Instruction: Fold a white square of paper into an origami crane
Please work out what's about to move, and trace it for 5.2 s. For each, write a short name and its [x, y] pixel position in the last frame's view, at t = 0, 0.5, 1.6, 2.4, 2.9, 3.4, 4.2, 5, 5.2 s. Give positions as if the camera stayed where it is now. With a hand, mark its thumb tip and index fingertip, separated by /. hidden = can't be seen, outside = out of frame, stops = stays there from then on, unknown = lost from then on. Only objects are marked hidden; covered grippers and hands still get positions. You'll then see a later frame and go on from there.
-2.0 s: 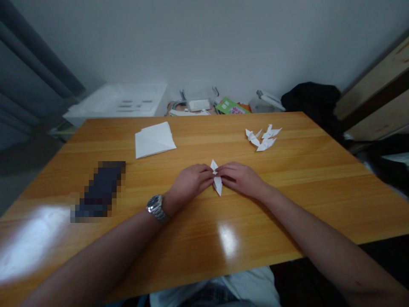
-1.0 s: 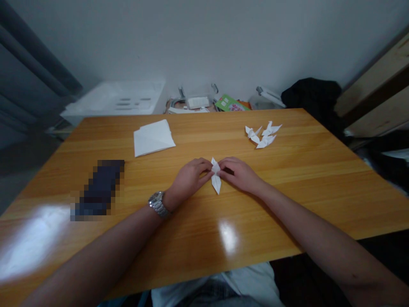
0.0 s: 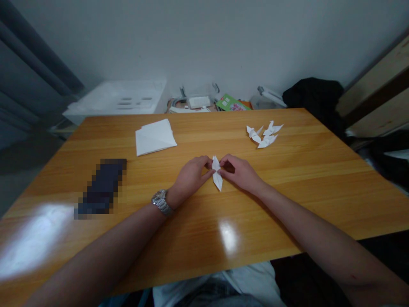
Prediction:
left hand: [214, 171]/[212, 169] [218, 173]/[212, 170] [210, 172]/[213, 167] [210, 174]/[213, 169] [211, 177]/[215, 168] [214, 176]/[217, 172] [215, 174]/[215, 173] [217, 179]/[219, 171] [218, 183]/[220, 171]
right hand: [219, 171]/[221, 167] [219, 171]/[219, 170] [222, 175]/[214, 172] [226, 172]/[217, 170] [227, 170]/[220, 169] [220, 180]/[217, 170] [221, 175]/[217, 174] [224, 173]/[217, 168] [225, 172]/[218, 168]

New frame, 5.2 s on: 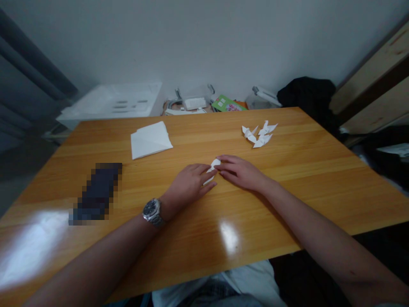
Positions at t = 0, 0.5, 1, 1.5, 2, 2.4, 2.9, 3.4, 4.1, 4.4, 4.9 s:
left hand: [215, 184]/[217, 172] [217, 186]/[218, 172] [216, 187]/[217, 173] [217, 186]/[218, 173] [216, 187]/[218, 173] [217, 187]/[218, 173] [215, 183]/[216, 173] [210, 178]/[211, 173] [209, 174]/[211, 170] stops

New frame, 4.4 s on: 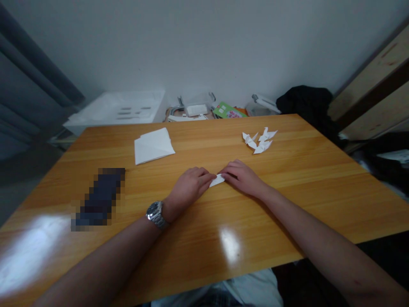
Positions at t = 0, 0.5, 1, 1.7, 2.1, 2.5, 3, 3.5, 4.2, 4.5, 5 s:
right hand: [221, 176]/[220, 178] [220, 181]/[216, 181] [222, 181]/[216, 180] [220, 183]/[216, 183] [220, 181]/[216, 181] [220, 185]/[215, 184] [219, 181]/[217, 182] [218, 179]/[218, 181] [216, 178]/[216, 171] [216, 178]/[215, 173] [220, 179]/[214, 176]

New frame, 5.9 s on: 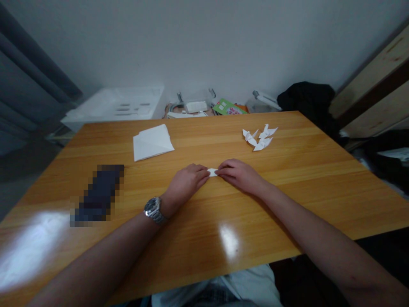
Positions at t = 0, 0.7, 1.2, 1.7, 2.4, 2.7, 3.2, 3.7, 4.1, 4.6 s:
left hand: [209, 177]/[210, 176] [211, 185]/[213, 176] [210, 180]/[213, 177] [211, 186]/[214, 180] [213, 191]/[219, 177] [215, 192]/[219, 177] [215, 192]/[219, 177] [215, 191]/[218, 179] [215, 189]/[219, 178] [213, 189]/[216, 178]
right hand: [221, 176]/[215, 175] [224, 172]/[217, 170] [220, 175]/[218, 176] [221, 174]/[219, 175] [221, 176]/[215, 170] [220, 182]/[213, 168] [221, 179]/[216, 162] [222, 178]/[218, 160] [222, 179]/[217, 161] [223, 176]/[217, 169]

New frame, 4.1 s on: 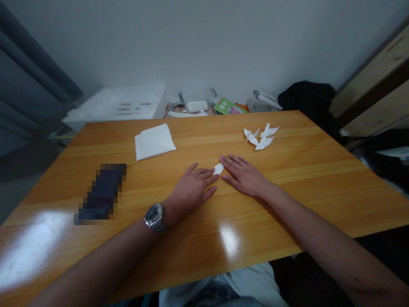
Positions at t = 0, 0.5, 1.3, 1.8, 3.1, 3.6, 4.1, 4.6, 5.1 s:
white folded paper crane: [219, 170] [218, 170] [214, 173] stops
left hand: [216, 188]/[220, 177] [215, 187]/[217, 177] [211, 177]/[211, 171] [210, 176]/[210, 172] [210, 174]/[209, 175] stops
right hand: [224, 178]/[219, 160] [225, 175]/[218, 168] [222, 179]/[214, 176] [221, 177]/[216, 176] [218, 175]/[216, 173] [219, 175]/[219, 175] stops

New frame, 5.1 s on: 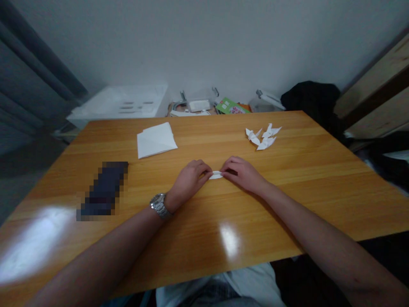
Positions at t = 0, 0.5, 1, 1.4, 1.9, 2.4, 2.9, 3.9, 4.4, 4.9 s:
left hand: [212, 173]/[211, 176] [212, 174]/[211, 174] [211, 174]/[210, 176] [211, 172]/[210, 173] [209, 169]/[209, 170] [210, 170]/[212, 167] [213, 174]/[214, 170] [213, 174]/[213, 175] [216, 179]/[217, 178] [219, 187]/[222, 178]
right hand: [222, 173]/[222, 175] [223, 172]/[224, 174] [223, 173]/[223, 174] [223, 173]/[221, 172] [218, 179]/[217, 173] [226, 165]/[221, 169] [219, 176]/[219, 172] [219, 173]/[220, 174] [222, 173]/[221, 175] [227, 175]/[220, 172]

